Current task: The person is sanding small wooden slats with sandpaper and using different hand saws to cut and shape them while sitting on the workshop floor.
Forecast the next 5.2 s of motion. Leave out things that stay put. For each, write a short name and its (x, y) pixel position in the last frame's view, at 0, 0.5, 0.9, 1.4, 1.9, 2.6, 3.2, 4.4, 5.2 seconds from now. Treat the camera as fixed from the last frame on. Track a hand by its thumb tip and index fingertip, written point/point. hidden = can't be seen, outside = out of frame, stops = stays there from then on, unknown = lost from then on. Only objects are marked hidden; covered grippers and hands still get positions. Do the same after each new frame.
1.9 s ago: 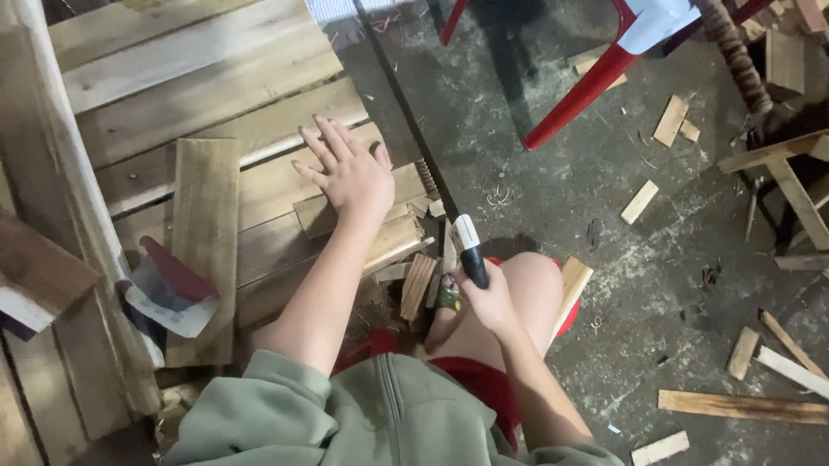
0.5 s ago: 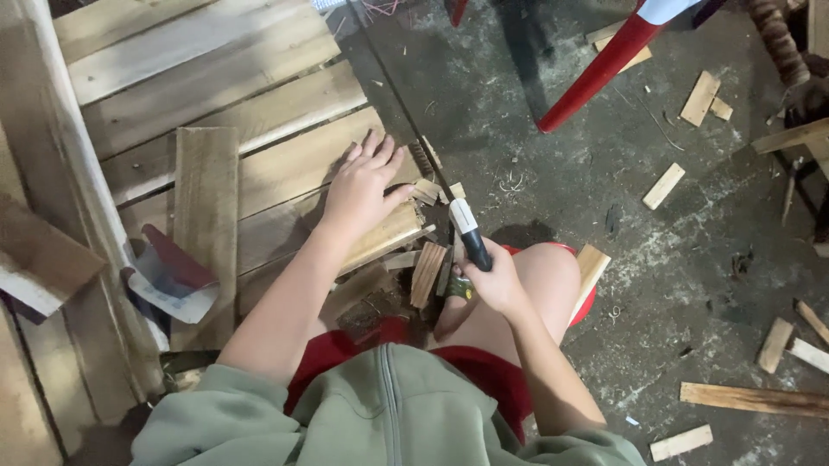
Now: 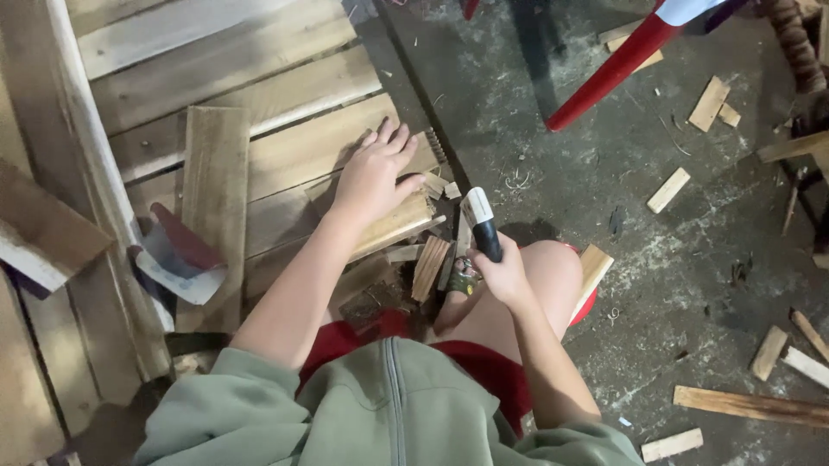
hand saw with black and white handle: (464, 181) (457, 166) (460, 165) (472, 167) (468, 178) (474, 186) (472, 189) (461, 175) (463, 172)
right hand: (467, 252)/(471, 254) (462, 244)/(468, 243) (461, 243)/(466, 241) (471, 241)/(476, 246) (471, 254)/(474, 255) (478, 268)/(480, 269) (485, 275)/(485, 267) (471, 256)/(470, 252) (468, 253)/(467, 248)

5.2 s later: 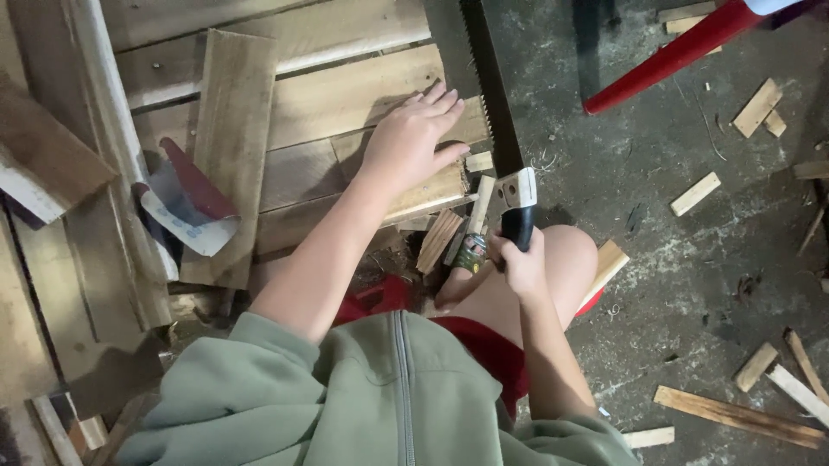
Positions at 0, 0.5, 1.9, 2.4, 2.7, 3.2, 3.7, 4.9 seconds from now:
hand saw with black and white handle: (506, 153) (514, 173) (501, 170) (507, 175) (522, 166) (507, 166) (505, 168) (506, 187)
right hand: (498, 240)/(498, 235) (508, 259)/(509, 252) (500, 255)/(501, 250) (500, 261)/(500, 252) (509, 251)/(511, 244) (502, 254)/(504, 248) (500, 257)/(501, 251) (507, 291)/(509, 286)

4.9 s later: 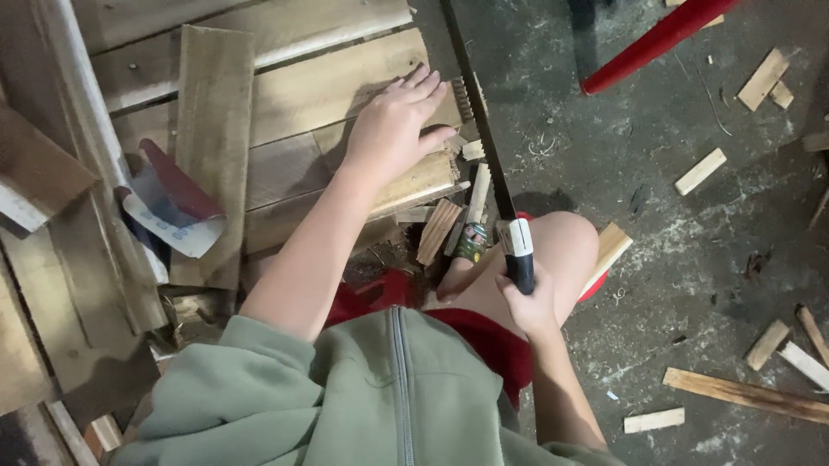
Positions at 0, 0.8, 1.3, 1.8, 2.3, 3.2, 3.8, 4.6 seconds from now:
hand saw with black and white handle: (497, 176) (504, 180) (486, 158) (490, 165) (487, 168) (478, 157) (494, 149) (489, 160)
right hand: (502, 283)/(504, 277) (506, 278)/(509, 272) (483, 248)/(486, 246) (486, 261)/(484, 254) (484, 261)/(484, 255) (479, 247)/(480, 242) (487, 240)/(487, 233) (494, 254)/(491, 243)

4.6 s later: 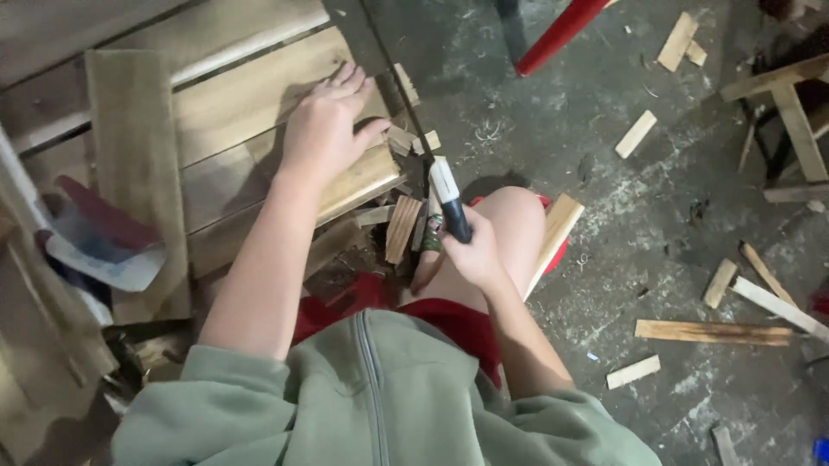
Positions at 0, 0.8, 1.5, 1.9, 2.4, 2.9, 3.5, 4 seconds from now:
hand saw with black and white handle: (426, 145) (430, 148) (413, 123) (440, 113) (427, 128) (430, 127) (437, 123) (427, 127)
left hand: (382, 121)/(369, 82) (380, 121)/(366, 81) (376, 122)/(365, 83) (382, 121)/(366, 80) (380, 120)/(365, 76) (384, 125)/(366, 70) (391, 123)/(361, 67) (386, 117)/(371, 72)
right hand: (447, 238)/(442, 227) (449, 244)/(448, 238) (428, 216)/(427, 211) (442, 205)/(442, 198) (438, 220)/(439, 212) (442, 219)/(441, 210) (447, 216)/(446, 207) (434, 218)/(436, 210)

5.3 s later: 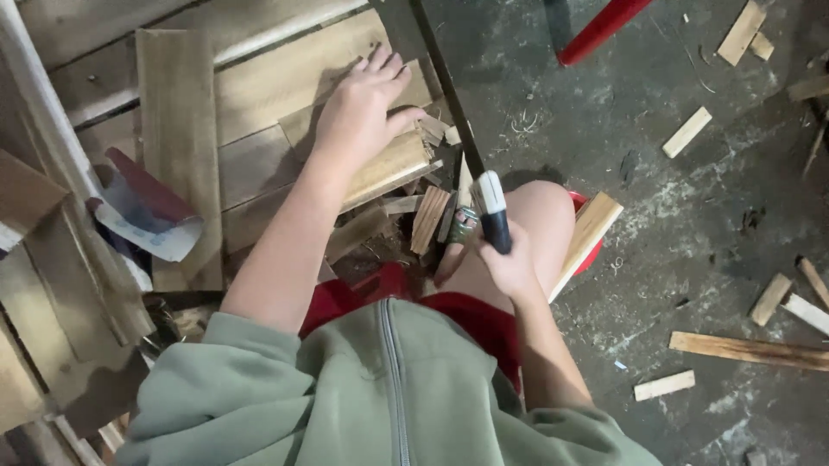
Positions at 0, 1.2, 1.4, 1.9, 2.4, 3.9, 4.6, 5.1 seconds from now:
hand saw with black and white handle: (471, 153) (459, 111) (458, 112) (459, 113) (460, 111) (457, 118) (465, 148) (466, 160)
right hand: (479, 247)/(479, 242) (461, 207)/(460, 199) (460, 206)/(459, 199) (461, 206)/(461, 200) (463, 205)/(463, 200) (457, 212)/(456, 203) (473, 249)/(471, 241) (480, 275)/(478, 265)

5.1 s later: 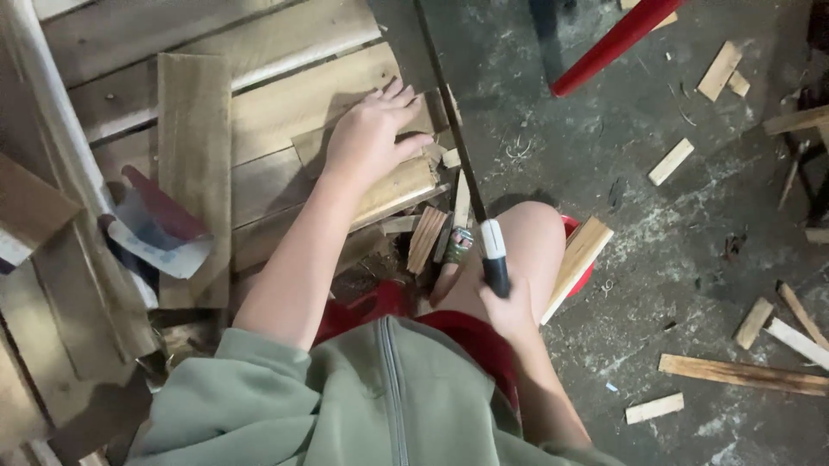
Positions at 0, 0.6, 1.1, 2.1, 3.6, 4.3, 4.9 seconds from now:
hand saw with black and white handle: (469, 179) (457, 156) (464, 147) (465, 150) (461, 137) (464, 139) (476, 182)
right hand: (482, 289)/(480, 280) (467, 250)/(465, 243) (464, 236)/(467, 230) (467, 235)/(471, 236) (460, 227)/(461, 225) (460, 230)/(458, 220) (479, 278)/(479, 272)

